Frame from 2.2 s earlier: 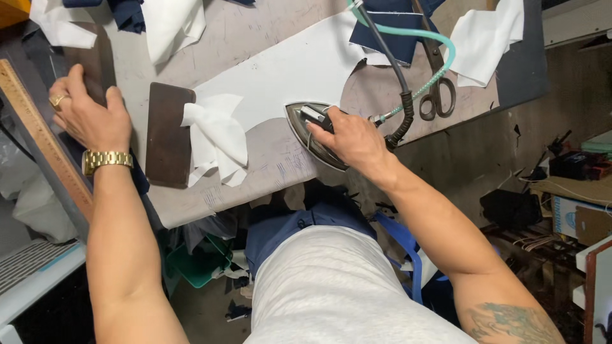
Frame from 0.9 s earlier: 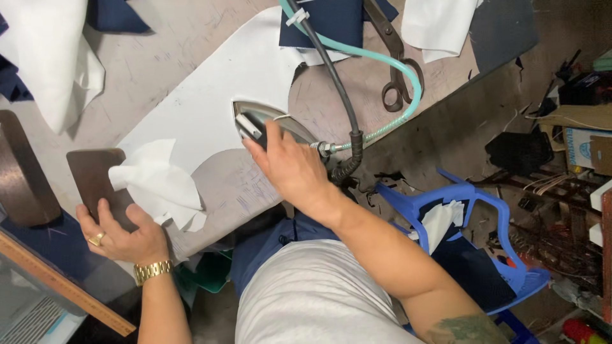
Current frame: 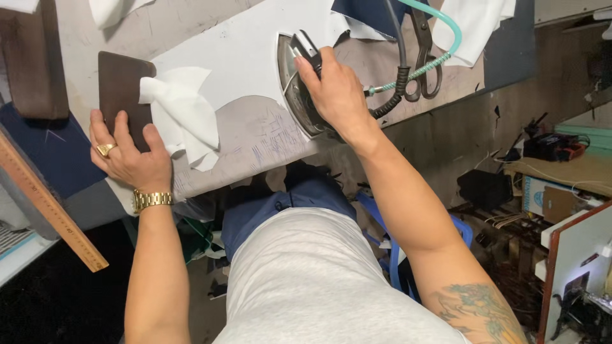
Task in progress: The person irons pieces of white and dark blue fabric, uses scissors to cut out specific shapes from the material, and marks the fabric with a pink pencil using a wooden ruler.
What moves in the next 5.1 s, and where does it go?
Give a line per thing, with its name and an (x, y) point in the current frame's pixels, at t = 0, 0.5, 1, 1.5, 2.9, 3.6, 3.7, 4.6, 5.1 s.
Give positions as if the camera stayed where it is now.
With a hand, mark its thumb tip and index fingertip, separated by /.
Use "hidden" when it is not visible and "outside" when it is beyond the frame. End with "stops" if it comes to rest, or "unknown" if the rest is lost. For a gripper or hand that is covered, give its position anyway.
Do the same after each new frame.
steam iron with hose: (306, 86) (308, 99) (310, 100) (314, 92) (292, 88) (297, 92) (301, 95) (310, 88) (309, 85)
right hand: (298, 62)/(314, 70) (301, 78)/(318, 87) (285, 95)/(311, 97) (292, 89)/(314, 92) (280, 110)/(299, 86) (286, 81)/(309, 77) (293, 79)/(315, 81) (289, 83)/(306, 63) (290, 82)/(301, 74)

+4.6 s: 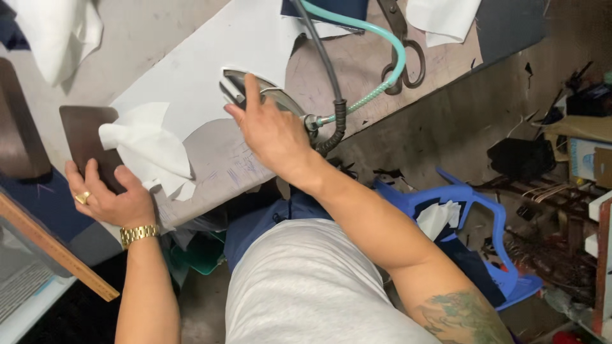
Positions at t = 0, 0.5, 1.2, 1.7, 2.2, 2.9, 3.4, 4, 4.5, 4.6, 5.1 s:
steam iron with hose: (263, 103) (259, 101) (251, 107) (255, 118) (259, 121) (263, 118) stops
small dark wooden pressing block: (91, 145) (90, 142) (92, 143) (90, 145) (90, 144) (97, 160) stops
crumpled white fabric scrap: (150, 148) (150, 148) (150, 148) (150, 148) (150, 148) (31, 151) (56, 23) (64, 6) outside outside outside
folded white fabric scrap: (443, 19) (443, 19) (443, 19) (443, 19) (443, 19) (443, 19) (443, 19) outside outside stops
left hand: (116, 168)/(95, 161) (117, 165)/(96, 159) (118, 165)/(95, 158) (118, 167)/(96, 160) (120, 165)/(97, 155) outside (42, 84)/(38, 66) (85, 45)/(68, 35) outside outside outside
right hand: (227, 109)/(248, 81) (227, 108)/(244, 94) (220, 88)/(243, 89) (227, 102)/(251, 103) (224, 105)/(243, 100) (230, 102)/(245, 90) (432, 47)/(423, 44) outside outside outside outside

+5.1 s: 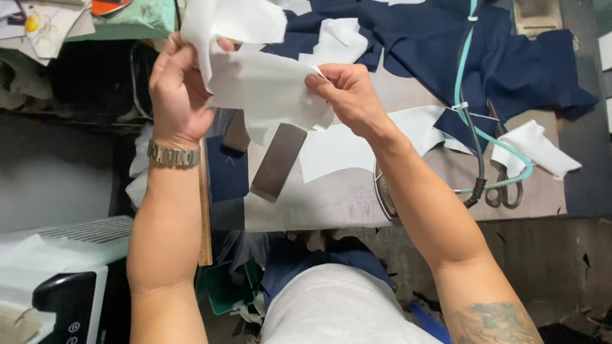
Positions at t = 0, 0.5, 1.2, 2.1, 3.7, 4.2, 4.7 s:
small dark wooden pressing block: (278, 161) (278, 161) (274, 157) (274, 150) (285, 146) (285, 141) (307, 143)
crumpled white fabric scrap: (256, 72) (246, 176) (184, 138) hidden hidden hidden hidden
left hand: (196, 49)/(203, 34) (244, 179)/(235, 177) (176, 141)/(180, 138) (167, 151)/(162, 143) unknown
right hand: (306, 76)/(322, 94) (240, 164)/(241, 169) (267, 151)/(270, 144) (266, 150)/(270, 143) (312, 189)/(309, 183) (351, 197)/(346, 188) (356, 206)/(352, 200)

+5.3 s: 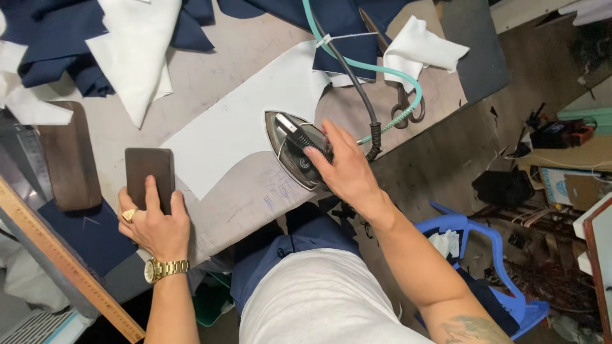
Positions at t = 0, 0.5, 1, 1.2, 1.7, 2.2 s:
steam iron with hose: (298, 148) (306, 144) (421, 170) (447, 146) outside hidden
small dark wooden pressing block: (150, 182) (230, 126) (317, 170) (296, 143) (252, 109) (291, 116)
left hand: (179, 192)/(155, 176) (238, 151)/(233, 121) (312, 188)/(329, 167) (301, 166)/(302, 140) (271, 125)/(245, 113) (309, 131)/(284, 120)
right hand: (309, 151)/(324, 126) (305, 141)/(313, 125) (441, 161)/(451, 153) (475, 120)/(477, 125) outside unknown

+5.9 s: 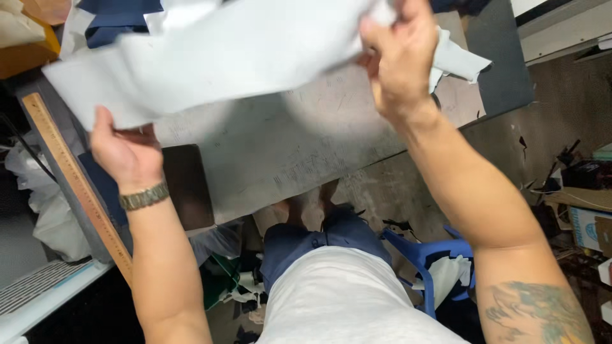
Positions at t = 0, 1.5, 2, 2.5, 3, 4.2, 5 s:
steam iron with hose: hidden outside outside outside (311, 124) (305, 110) (318, 107)
small dark wooden pressing block: (186, 186) (196, 212) (256, 143) (279, 133) (217, 166) (219, 164) (225, 170)
white T-shaped fabric piece: (234, 53) (257, 142) stops
left hand: (104, 107)/(104, 90) (214, 220)/(172, 224) (271, 168)/(248, 161) (291, 163)/(278, 147) (234, 188)/(216, 175) (229, 187)/(213, 177) (253, 186)/(247, 182)
right hand: (357, 29)/(381, 15) outside unknown

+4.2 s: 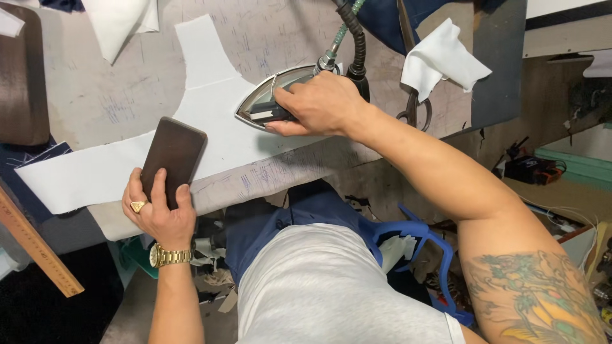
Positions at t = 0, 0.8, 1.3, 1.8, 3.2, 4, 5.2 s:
steam iron with hose: (285, 100) (309, 99) stops
folded white fabric scrap: (442, 60) (442, 60) (523, 55) (489, 62) (475, 57) stops
large tailor's scissors: (413, 96) (413, 96) (413, 96) (408, 81) (478, 67) stops
large dark blue fabric: (397, 17) (397, 17) (397, 17) (397, 17) outside outside outside
left hand: (185, 184)/(164, 169) (216, 187)/(208, 181) (410, 130)/(414, 116) (405, 98)/(401, 91) (416, 72)/(412, 65) (387, 45)/(370, 44) outside
right hand: (270, 128)/(292, 105) (406, 89)/(404, 85) (568, 31)/(564, 18) (475, 45)/(473, 45) (389, 26)/outside (420, 95)/(416, 94) outside

